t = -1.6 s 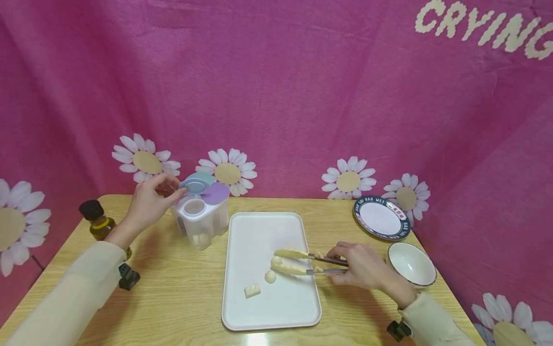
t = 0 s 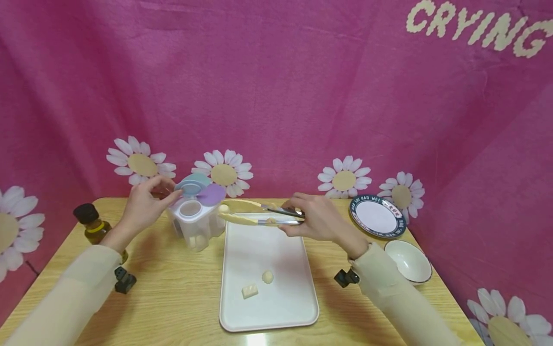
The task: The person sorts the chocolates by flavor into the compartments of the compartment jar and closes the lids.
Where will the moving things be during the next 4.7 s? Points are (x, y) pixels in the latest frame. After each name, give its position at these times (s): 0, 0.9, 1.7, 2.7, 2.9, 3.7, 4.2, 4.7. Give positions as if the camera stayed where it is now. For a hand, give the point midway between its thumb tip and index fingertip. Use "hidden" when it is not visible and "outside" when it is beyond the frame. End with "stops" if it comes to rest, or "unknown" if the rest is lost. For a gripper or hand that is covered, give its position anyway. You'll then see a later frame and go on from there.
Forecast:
yellow-tipped metal tongs: (262, 214) (229, 205) (240, 208) (302, 250) (305, 261) (305, 279) (305, 278) (299, 251)
round white chocolate: (224, 209) (193, 202) hidden hidden hidden hidden hidden hidden
round white chocolate: (268, 277) (268, 277) (268, 277) (268, 277) (268, 277) (268, 277) (266, 275) (258, 244)
right hand: (285, 218) (252, 207) (264, 210) (321, 251) (324, 261) (323, 278) (323, 277) (319, 254)

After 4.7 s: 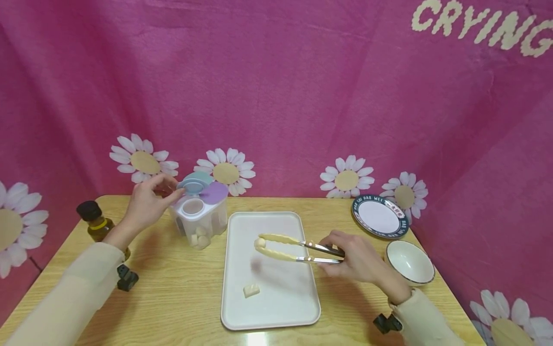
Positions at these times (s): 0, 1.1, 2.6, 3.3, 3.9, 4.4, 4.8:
yellow-tipped metal tongs: (302, 251) (245, 210) (272, 233) (289, 271) (288, 287) (288, 285) (286, 257)
round white chocolate: (260, 243) (205, 205) hidden hidden hidden hidden hidden
rectangular white chocolate: (251, 290) (251, 290) (251, 290) (251, 290) (251, 290) (250, 287) (247, 253)
right hand: (321, 254) (270, 214) (294, 233) (310, 269) (309, 283) (308, 280) (306, 257)

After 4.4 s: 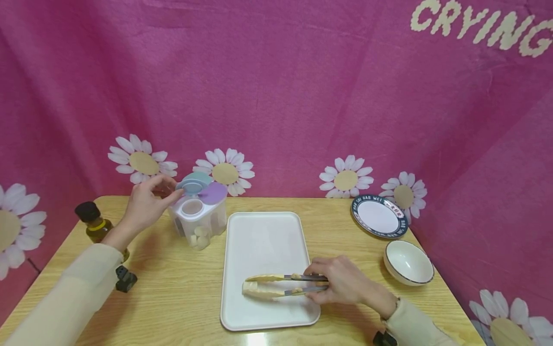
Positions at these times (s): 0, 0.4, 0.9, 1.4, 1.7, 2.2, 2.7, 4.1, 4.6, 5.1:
yellow-tipped metal tongs: (288, 285) (286, 257) (264, 227) (240, 209) (232, 202) (239, 209) (264, 220) (331, 217) (330, 226) (331, 229)
rectangular white chocolate: (250, 287) (247, 254) (223, 225) (201, 208) (194, 201) hidden hidden hidden hidden hidden
right hand: (308, 281) (306, 258) (286, 229) (264, 211) (254, 204) (262, 210) (286, 222) (340, 222) (339, 230) (339, 237)

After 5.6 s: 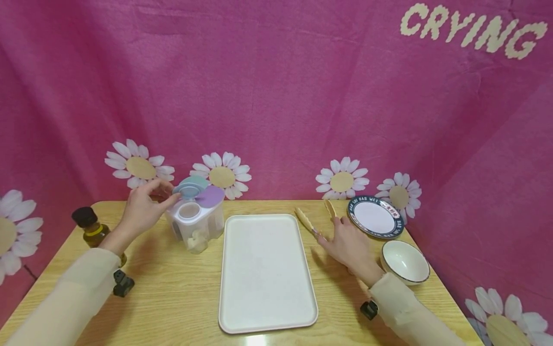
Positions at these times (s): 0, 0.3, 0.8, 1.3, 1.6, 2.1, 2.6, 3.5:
blue flip lid of the compartment jar: (188, 189) (187, 190) (187, 190) (187, 191) (187, 191) (186, 197) (187, 208) (187, 209)
left hand: (185, 192) (185, 192) (185, 193) (185, 193) (185, 194) (186, 200) (188, 212) (188, 218)
right hand: (326, 225) (299, 212) (247, 200) (216, 191) (204, 189) (202, 198) (203, 213) (203, 216)

